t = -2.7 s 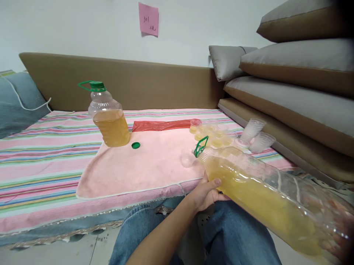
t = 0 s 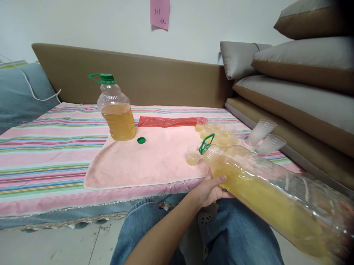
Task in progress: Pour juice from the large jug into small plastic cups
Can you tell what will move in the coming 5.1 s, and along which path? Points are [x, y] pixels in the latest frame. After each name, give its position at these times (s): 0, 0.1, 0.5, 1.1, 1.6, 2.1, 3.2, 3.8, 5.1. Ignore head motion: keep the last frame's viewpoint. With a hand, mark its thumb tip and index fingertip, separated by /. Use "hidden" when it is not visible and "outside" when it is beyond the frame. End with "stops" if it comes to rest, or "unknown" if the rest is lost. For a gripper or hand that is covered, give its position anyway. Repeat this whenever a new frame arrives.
large clear juice jug with green handle and pink label, uncapped: [274, 193] [274, 193] [274, 193] [254, 184] [166, 158] [116, 134] [113, 129] stops
small clear plastic cup: [192, 157] [192, 157] [192, 157] [192, 157] [192, 157] [192, 157] [192, 157] [205, 151] [218, 149]
left hand: [226, 178]/[228, 164] [226, 179]/[228, 164] [226, 177]/[226, 162] [216, 182]/[210, 151] [150, 166]/[156, 147] [130, 146]/[82, 131] [187, 161]/[183, 149] [212, 154]/[198, 140] [208, 153]/[198, 140]

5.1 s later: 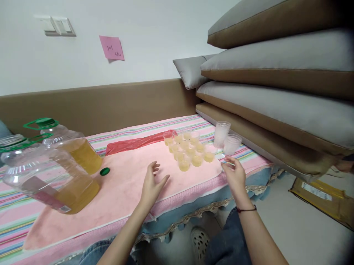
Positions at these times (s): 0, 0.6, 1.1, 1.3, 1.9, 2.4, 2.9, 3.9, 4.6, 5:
large clear juice jug with green handle and pink label, uncapped: [53, 179] [53, 179] [53, 179] [53, 179] [53, 179] [53, 179] [53, 179] [53, 179] [44, 190] [90, 192]
stack of clear plastic cups: [232, 144] [232, 145] [192, 160] [168, 191] [159, 194] [213, 150] [227, 149] [214, 158] stops
small clear plastic cup: hidden hidden hidden hidden [156, 181] [147, 178] [154, 180] [154, 184] [154, 184] hidden
left hand: [167, 174]/[157, 162] [153, 180]/[148, 172] [151, 180]/[150, 175] [154, 190]/[155, 175] [147, 187]/[140, 170] [143, 179]/[129, 167] [156, 182]/[143, 167] [70, 189]/[17, 199] [68, 192]/[30, 194] [88, 209]/[99, 186]
right hand: [222, 162]/[225, 158] [230, 146]/[232, 148] [198, 168]/[199, 161] [180, 197]/[177, 186] [178, 202]/[174, 191] [219, 156]/[225, 150] [229, 151]/[234, 151] unknown

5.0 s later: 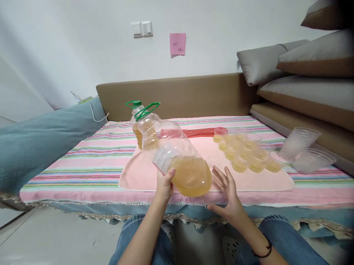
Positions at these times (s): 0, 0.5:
large clear juice jug with green handle and pink label, uncapped: [174, 156] [196, 155]
left hand: [174, 168]/[171, 155] [193, 171]/[195, 158]
right hand: [209, 203]/[227, 169] [225, 224]/[242, 169]

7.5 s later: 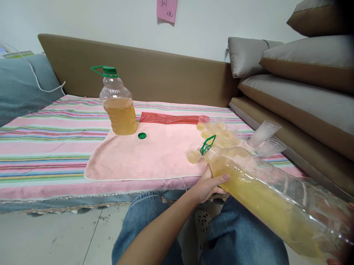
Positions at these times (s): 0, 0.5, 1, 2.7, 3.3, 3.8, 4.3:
large clear juice jug with green handle and pink label, uncapped: [277, 197] [277, 197] [266, 191] [101, 124] [112, 122] stops
stack of clear plastic cups: [270, 147] [270, 147] [270, 147] [270, 147] [269, 146] [294, 137] [203, 174]
left hand: [230, 177]/[225, 162] [230, 176]/[224, 162] [229, 177]/[222, 157] [123, 132]/[64, 123] unknown

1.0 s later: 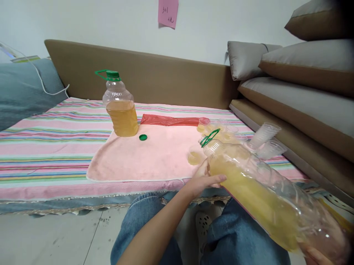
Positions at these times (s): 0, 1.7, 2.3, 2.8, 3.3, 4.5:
large clear juice jug with green handle and pink label, uncapped: [265, 193] [104, 127] [113, 125] stops
stack of clear plastic cups: [272, 149] [272, 149] [269, 148] [293, 139] [203, 175] [204, 174]
left hand: [229, 178]/[222, 158] [125, 134]/[69, 125] unknown
right hand: [297, 230]/[314, 201] [218, 175]/[213, 168] [270, 146]/[272, 147] [275, 142]/[287, 142] [207, 189]/[197, 171] [212, 190]/[201, 173]

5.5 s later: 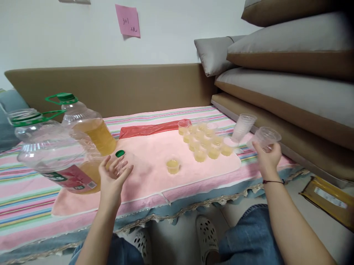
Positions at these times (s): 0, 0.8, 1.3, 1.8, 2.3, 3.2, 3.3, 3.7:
stack of clear plastic cups: [264, 139] [248, 143] stops
small clear plastic cup: [119, 166] [148, 173] [151, 176] [156, 177] [160, 178] stops
left hand: [133, 165]/[112, 156] [156, 177]/[137, 158] [159, 178]/[139, 161] [164, 180]/[145, 162] [167, 184]/[150, 162] [170, 186]/[153, 163] stops
right hand: [251, 141]/[264, 141] [248, 144]/[270, 137] [172, 174]/[177, 158] [171, 170]/[174, 156] [174, 167]/[173, 153] [177, 168]/[171, 155] stops

